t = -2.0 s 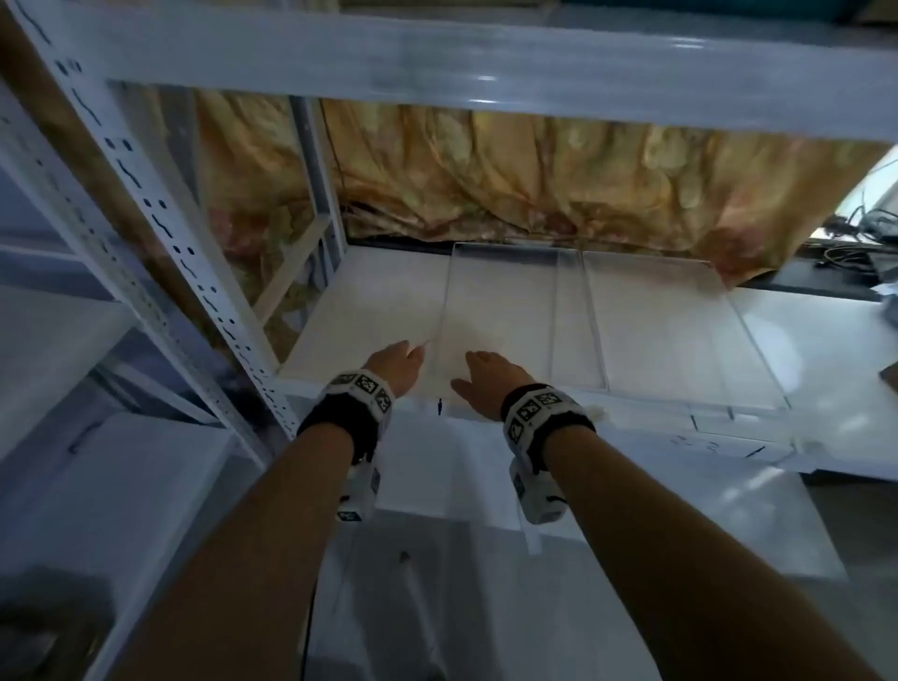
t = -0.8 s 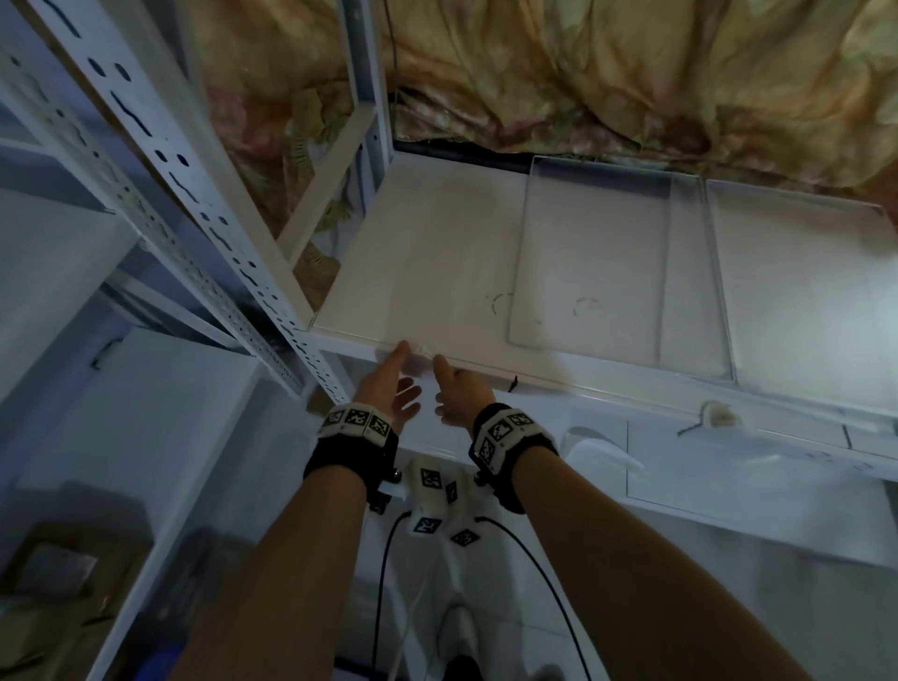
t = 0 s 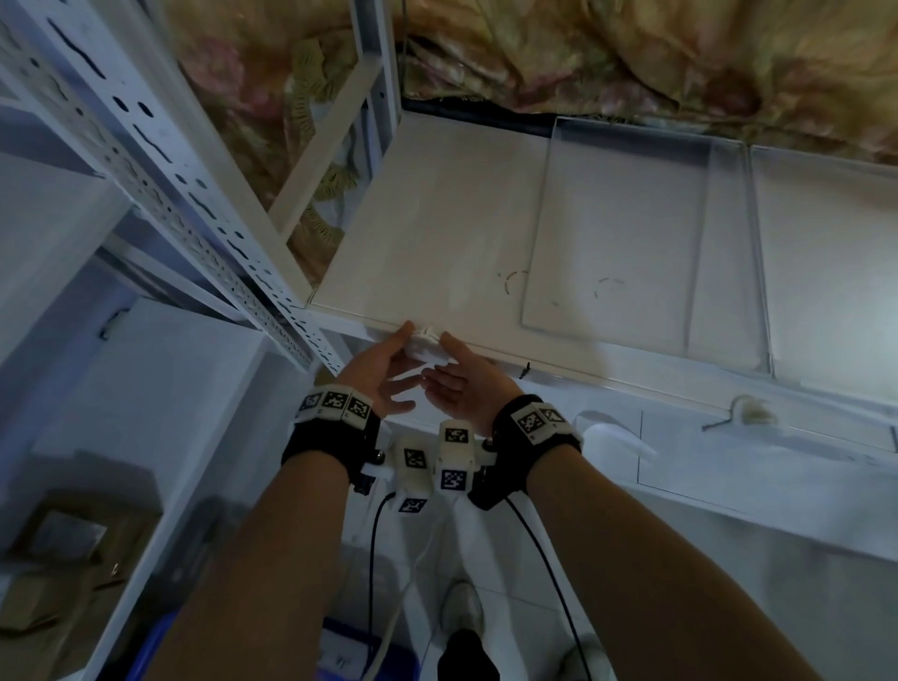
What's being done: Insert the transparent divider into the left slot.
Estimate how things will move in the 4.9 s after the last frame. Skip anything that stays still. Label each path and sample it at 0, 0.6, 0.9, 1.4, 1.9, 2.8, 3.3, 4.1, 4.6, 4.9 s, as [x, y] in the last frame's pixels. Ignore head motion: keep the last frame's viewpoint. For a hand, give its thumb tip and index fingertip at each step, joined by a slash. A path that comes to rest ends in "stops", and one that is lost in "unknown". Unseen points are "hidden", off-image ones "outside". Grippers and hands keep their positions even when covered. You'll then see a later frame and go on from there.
small white slotted clip: [425, 344] [451, 351] [481, 360] [500, 365] [505, 365] [502, 364] [528, 370] [556, 378] [548, 374] [545, 373]
left hand: [420, 324]/[427, 351] [444, 330]/[451, 356] [477, 340]/[478, 360] [494, 349]/[503, 364] [496, 346]/[498, 369] [493, 351]/[505, 366] [520, 357]/[531, 372] [549, 363]/[556, 381] [507, 345]/[532, 374] [511, 347]/[528, 371]
right hand: [440, 339]/[431, 361] [460, 340]/[443, 357] [495, 350]/[474, 364] [513, 360]/[491, 371] [534, 356]/[509, 382] [519, 359]/[500, 369] [543, 366]/[523, 377] [573, 372]/[549, 381] stops

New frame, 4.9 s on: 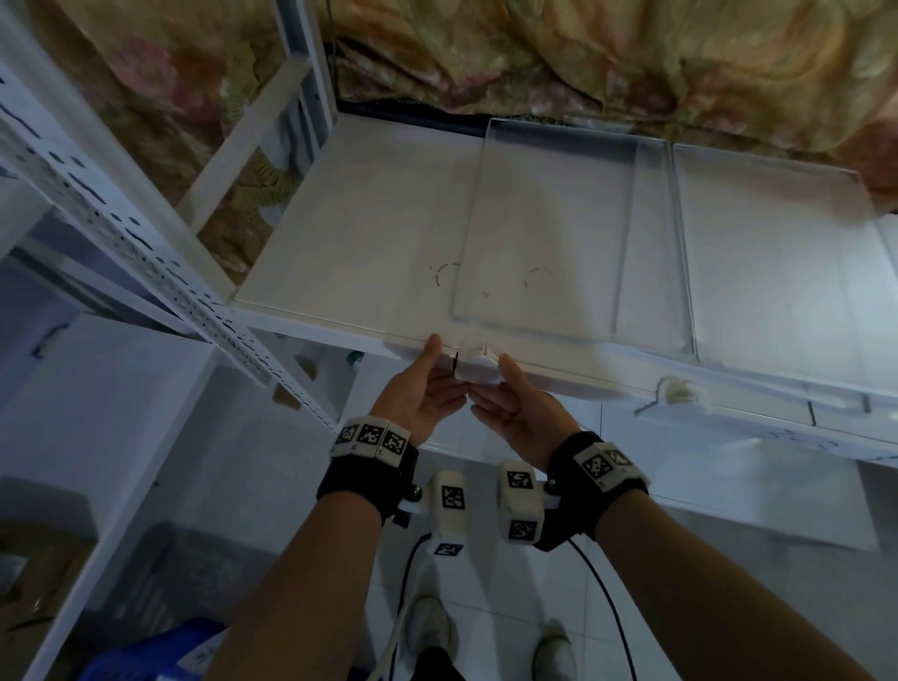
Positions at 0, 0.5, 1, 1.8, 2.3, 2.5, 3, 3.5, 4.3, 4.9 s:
transparent divider panel: [575, 232] [575, 232] [575, 232] [577, 224] [580, 218] [582, 198] [565, 147] [567, 150] [568, 138] [565, 137]
left hand: [442, 338]/[463, 363] [443, 338]/[458, 376] [453, 258]/[453, 289] [481, 248]/[478, 261] [468, 258]/[459, 274] [471, 247]/[471, 261] [455, 299]/[468, 268] [490, 310]/[505, 272] [504, 298]/[517, 260] [512, 331]/[529, 269]
right hand: [497, 359]/[476, 370] [497, 357]/[484, 388] [544, 334]/[536, 347] [663, 276]/[677, 288] [692, 259]/[680, 266] [705, 224]/[688, 228] [653, 82]/[644, 91] outside/[643, 45] outside/[633, 16] outside/[649, 15]

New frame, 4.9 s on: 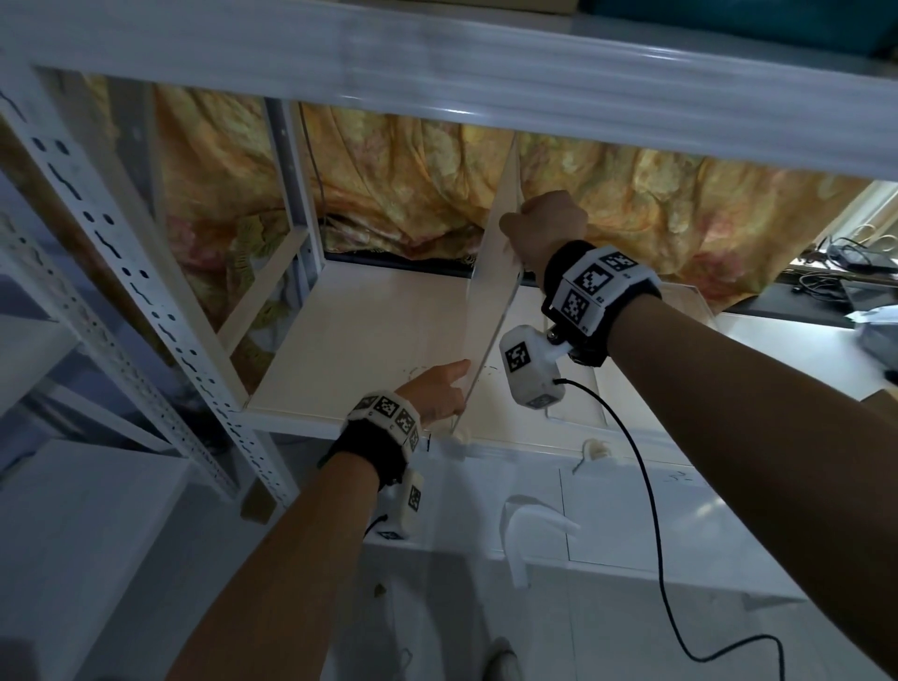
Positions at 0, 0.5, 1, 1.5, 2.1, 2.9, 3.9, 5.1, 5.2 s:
transparent divider panel: [488, 285] [483, 286] [472, 286] [466, 287] [468, 284] [467, 290] [466, 285] [470, 289] [472, 290]
right hand: [511, 221]/[519, 235] [491, 211]/[500, 226] [482, 206]/[490, 218] [471, 231]/[479, 245] [455, 233]/[468, 252] [464, 227]/[466, 237] [451, 244]/[446, 246] [524, 214]/[519, 224] [539, 208]/[530, 225]

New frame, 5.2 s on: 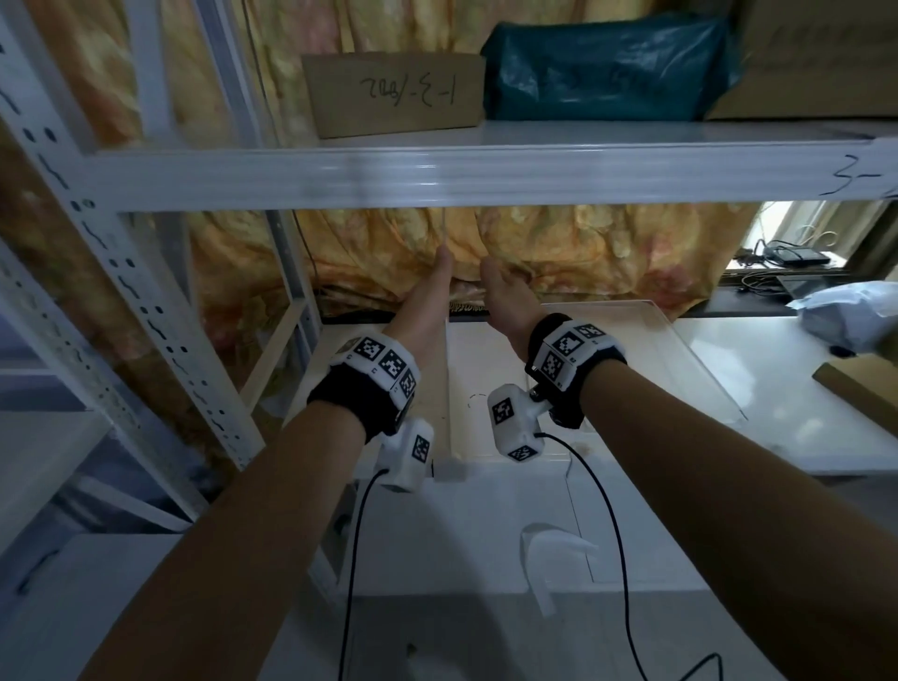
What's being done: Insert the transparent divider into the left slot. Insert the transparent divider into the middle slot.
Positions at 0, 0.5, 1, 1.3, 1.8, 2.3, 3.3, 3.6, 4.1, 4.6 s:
left hand: [452, 236]/[466, 257] [559, 261]/[554, 261] [573, 390]/[577, 398] [564, 428]/[572, 432] [572, 444]/[581, 457] [573, 453]/[577, 478] [577, 455]/[577, 470] [579, 454]/[581, 470] [576, 450]/[582, 472] [567, 450]/[570, 474]
right hand: [483, 255]/[483, 268] [541, 264]/[531, 266] [635, 377]/[622, 386] [626, 420]/[614, 425] [627, 435]/[614, 443] [600, 449]/[596, 473] [595, 448]/[582, 468] stops

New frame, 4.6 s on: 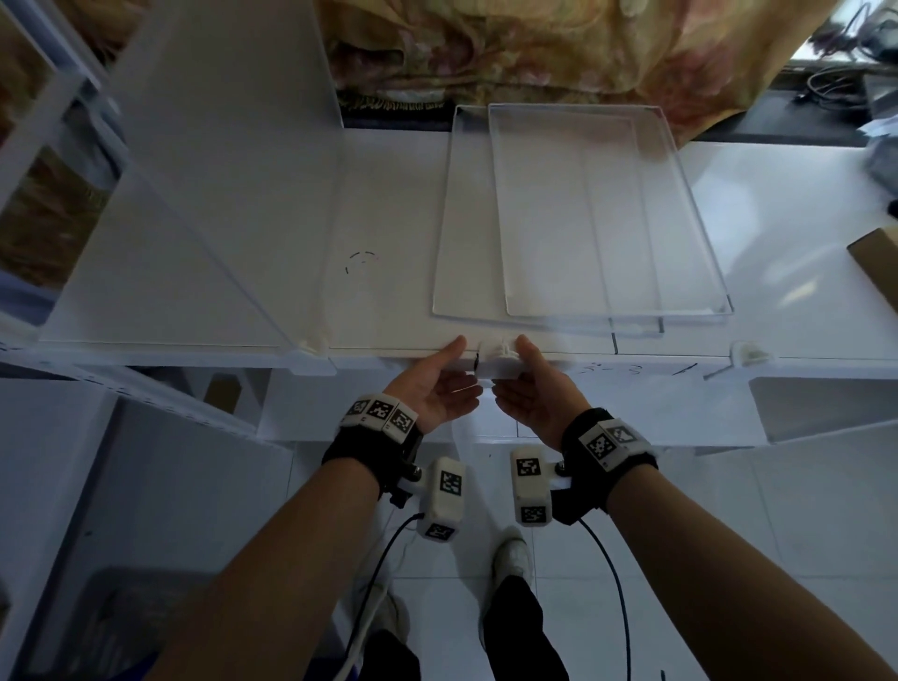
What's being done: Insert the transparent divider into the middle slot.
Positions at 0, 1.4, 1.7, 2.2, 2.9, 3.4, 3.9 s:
transparent divider panel: [596, 206] [596, 206] [596, 206] [594, 201] [603, 202] [607, 161] [599, 101]
left hand: [470, 344]/[473, 371] [478, 277]/[438, 273] [463, 278]/[425, 268] [478, 273]/[444, 281] [526, 258]/[517, 260] [552, 193]/[541, 187] [646, 19]/[636, 52]
right hand: [516, 340]/[499, 367] [590, 299]/[589, 288] [583, 315]/[586, 286] [569, 304]/[583, 286] [613, 298]/[599, 292] [614, 274]/[639, 246] [603, 199]/[609, 185]

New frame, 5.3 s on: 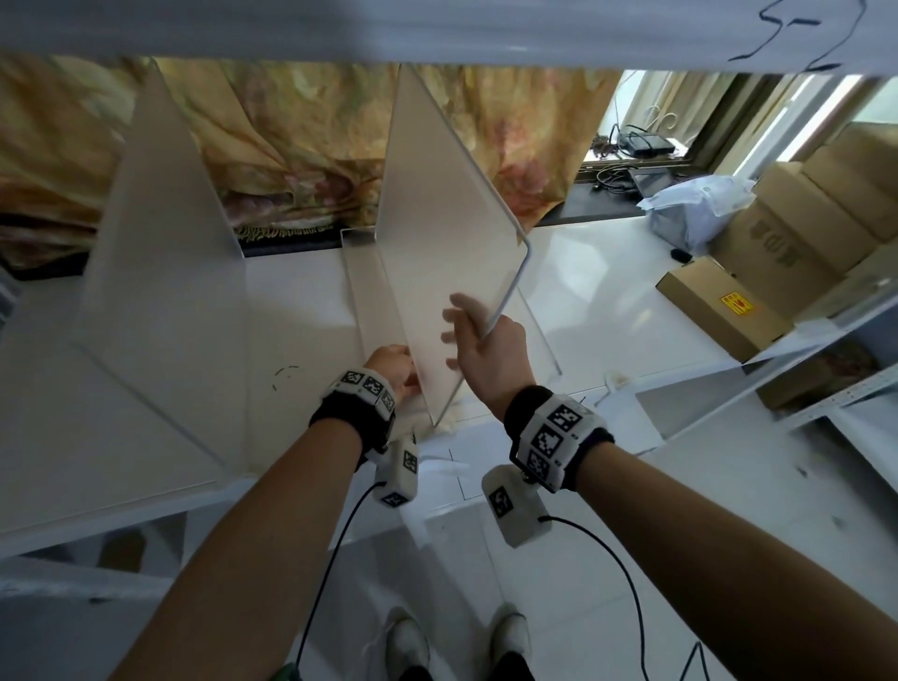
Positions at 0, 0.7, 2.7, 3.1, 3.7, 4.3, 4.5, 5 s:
transparent divider panel: [442, 246] [446, 248] [423, 246] [428, 245] [417, 245] [425, 245] [409, 247] [419, 252]
right hand: [461, 314]/[451, 299] [464, 328]/[456, 305] [435, 233]/[413, 161] [445, 226]/[423, 157] [430, 227]/[409, 168] [438, 230]/[417, 163] [422, 231]/[400, 181] [440, 243]/[420, 190]

